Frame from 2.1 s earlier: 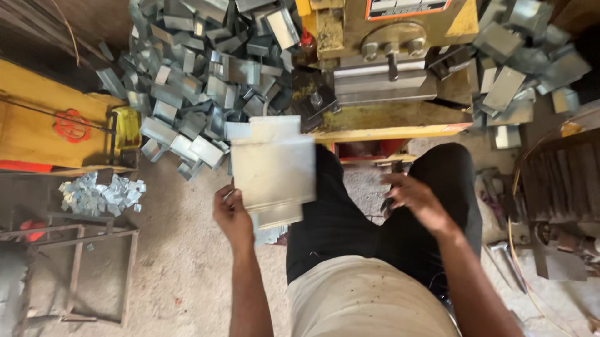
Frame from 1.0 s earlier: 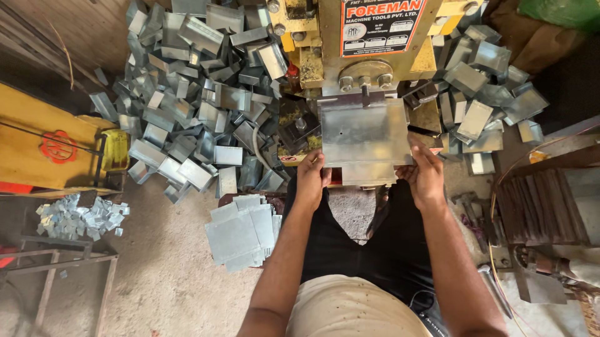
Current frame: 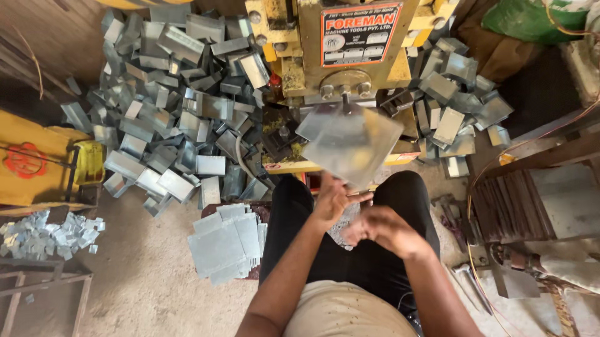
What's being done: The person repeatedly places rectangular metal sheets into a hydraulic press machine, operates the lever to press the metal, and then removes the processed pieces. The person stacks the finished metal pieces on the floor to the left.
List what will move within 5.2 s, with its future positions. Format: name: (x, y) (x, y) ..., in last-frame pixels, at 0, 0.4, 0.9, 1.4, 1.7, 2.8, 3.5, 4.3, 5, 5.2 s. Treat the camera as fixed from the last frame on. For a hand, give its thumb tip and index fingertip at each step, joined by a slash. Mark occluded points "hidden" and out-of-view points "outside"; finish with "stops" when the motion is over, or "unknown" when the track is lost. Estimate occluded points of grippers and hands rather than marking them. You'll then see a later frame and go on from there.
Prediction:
notched galvanized metal sheet: (351, 143) (350, 152) (345, 142) (350, 137) (372, 144) (341, 139) (343, 140) (345, 128) (345, 135) (347, 128)
left hand: (335, 180)/(340, 155) (319, 172)/(319, 167) (308, 168)/(314, 167) (294, 162)/(325, 167) (328, 173)/(338, 168) (318, 167)/(312, 154) (329, 185)/(335, 182) (351, 137)/(355, 153) (328, 170)/(305, 148) (323, 157)/(310, 133)
right hand: (369, 217)/(357, 214) (386, 172)/(384, 162) (408, 148)/(380, 150) (405, 128)/(377, 132) (394, 158)/(391, 149) (355, 169)/(348, 173) (357, 170)/(351, 173) (383, 169)/(369, 173) (364, 157)/(385, 135) (359, 155)/(382, 130)

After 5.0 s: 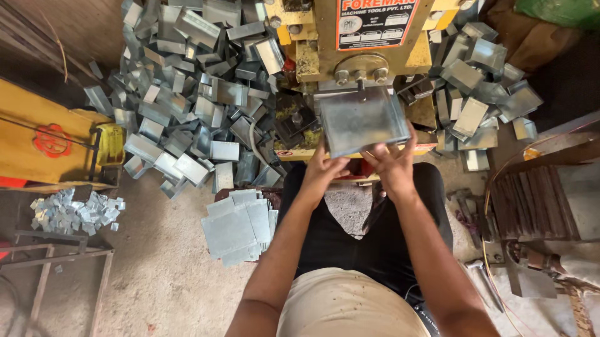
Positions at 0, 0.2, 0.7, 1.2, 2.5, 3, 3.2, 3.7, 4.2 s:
notched galvanized metal sheet: (363, 122) (366, 114) (362, 118) (362, 118) hidden hidden hidden hidden (468, 75)
notched galvanized metal sheet: (231, 231) (231, 231) (231, 231) (231, 231) (226, 226) (234, 229) (236, 229) (237, 224) (320, 182)
left hand: (343, 156)/(322, 133) (339, 143)/(328, 119) (332, 142)/(327, 128) (332, 142)/(318, 129) (236, 228)/(215, 231) (235, 231)/(196, 236) (234, 233)/(199, 238) (228, 221)/(218, 227) (286, 182)/(293, 183)
right hand: (382, 145)/(405, 124) (376, 143)/(403, 118) (379, 143)/(397, 122) (382, 143)/(399, 120) (486, 147)/(482, 152) (467, 192)/(454, 197) (470, 200)/(459, 198) (426, 193)/(414, 193) (366, 218)/(363, 196)

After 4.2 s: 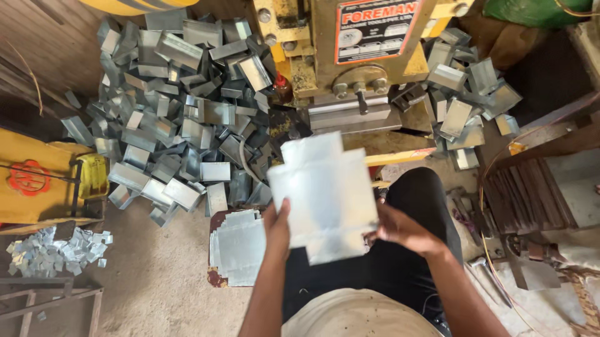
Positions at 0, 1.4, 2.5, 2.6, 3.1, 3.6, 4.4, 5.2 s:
notched galvanized metal sheet: (323, 198) (364, 137) (366, 145) (363, 143) (358, 135) (364, 124) (350, 137) (353, 134)
left hand: (287, 200)/(293, 200) (306, 149)/(326, 150) (335, 164)/(335, 164) (333, 171)/(334, 171) (311, 158)/(322, 159) (303, 159)/(330, 152) (326, 166)/(317, 153) (346, 196)/(353, 193)
right hand: (374, 228)/(366, 205) (427, 133)/(404, 126) (406, 162)/(398, 157) (405, 159)/(397, 152) (421, 140)/(392, 143) (417, 122)/(394, 129) (361, 166)/(353, 169) (363, 163)/(357, 166)

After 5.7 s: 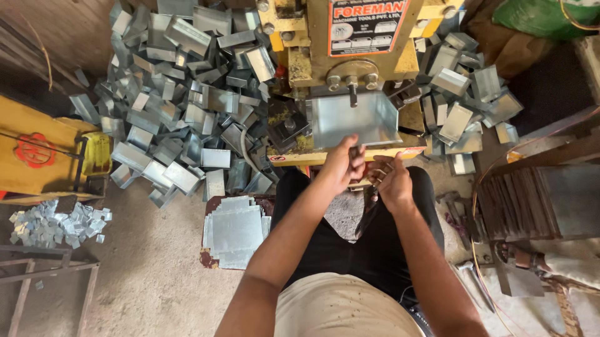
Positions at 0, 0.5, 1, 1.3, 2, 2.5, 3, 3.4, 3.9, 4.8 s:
notched galvanized metal sheet: (353, 121) (356, 130) (354, 116) (353, 118) (365, 149) (427, 134) (501, 117) stops
notched galvanized metal sheet: (236, 231) (236, 231) (236, 231) (236, 231) (236, 231) (236, 231) (234, 224) (233, 219) (255, 178) (352, 133)
left hand: (358, 137)/(360, 154) (306, 150)/(324, 141) (320, 145)/(314, 129) (320, 143)/(308, 129) (335, 184)/(322, 165) (261, 226)/(242, 210) (262, 240)/(251, 220) (260, 239)/(255, 227) (218, 209)/(221, 209) (315, 165)/(321, 158)
right hand: (402, 154)/(377, 157) (396, 139)/(394, 128) (369, 140)/(389, 115) (368, 141)/(388, 120) (397, 153)/(392, 147) (468, 150)/(454, 144) (404, 178)/(383, 179) (403, 180)/(386, 182) (336, 227)/(330, 207) (389, 164)/(397, 144)

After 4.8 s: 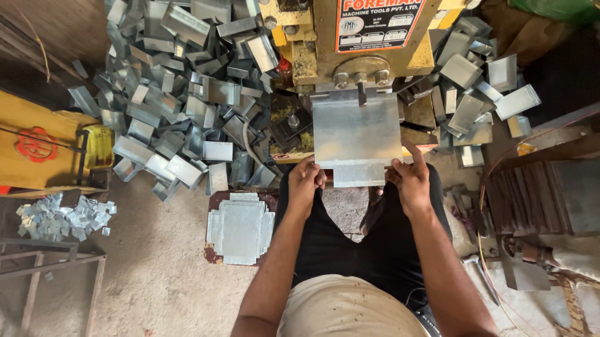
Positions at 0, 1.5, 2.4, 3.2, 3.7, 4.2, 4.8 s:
notched galvanized metal sheet: (356, 134) (351, 153) (353, 134) (355, 131) (378, 133) (353, 133) (353, 123)
left hand: (317, 164)/(323, 156) (363, 181)/(360, 173) (316, 155)/(322, 158) (305, 157)/(336, 170) (343, 168)/(352, 163) (333, 160)/(328, 151) (330, 157)/(328, 147)
right hand: (394, 161)/(403, 140) (413, 203)/(405, 203) (420, 140)/(390, 142) (398, 127)/(391, 127) (405, 155)/(406, 151) (357, 169)/(350, 167) (364, 155)/(359, 156)

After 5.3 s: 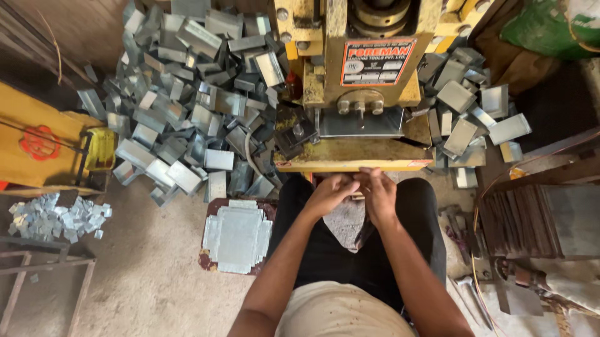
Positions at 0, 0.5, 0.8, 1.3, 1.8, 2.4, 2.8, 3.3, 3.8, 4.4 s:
notched galvanized metal sheet: (360, 123) (375, 153) (365, 157) (362, 129) (358, 127) (365, 123) (387, 180) hidden hidden hidden
left hand: (357, 181)/(358, 185) (361, 165)/(358, 187) (302, 161)/(329, 160) (336, 161)/(334, 155) (330, 153)/(316, 141) (342, 149)/(323, 126) (331, 230)/(334, 217) (259, 245)/(238, 233) (263, 248)/(266, 227) (233, 253)/(221, 265)
right hand: (376, 171)/(363, 173) (420, 150)/(395, 149) (403, 164)/(407, 146) (373, 158)/(397, 139) (377, 150)/(394, 139) (391, 134)/(398, 125) (441, 191)/(423, 183) (467, 174)/(449, 189) (365, 194)/(349, 198) (372, 190)/(359, 192)

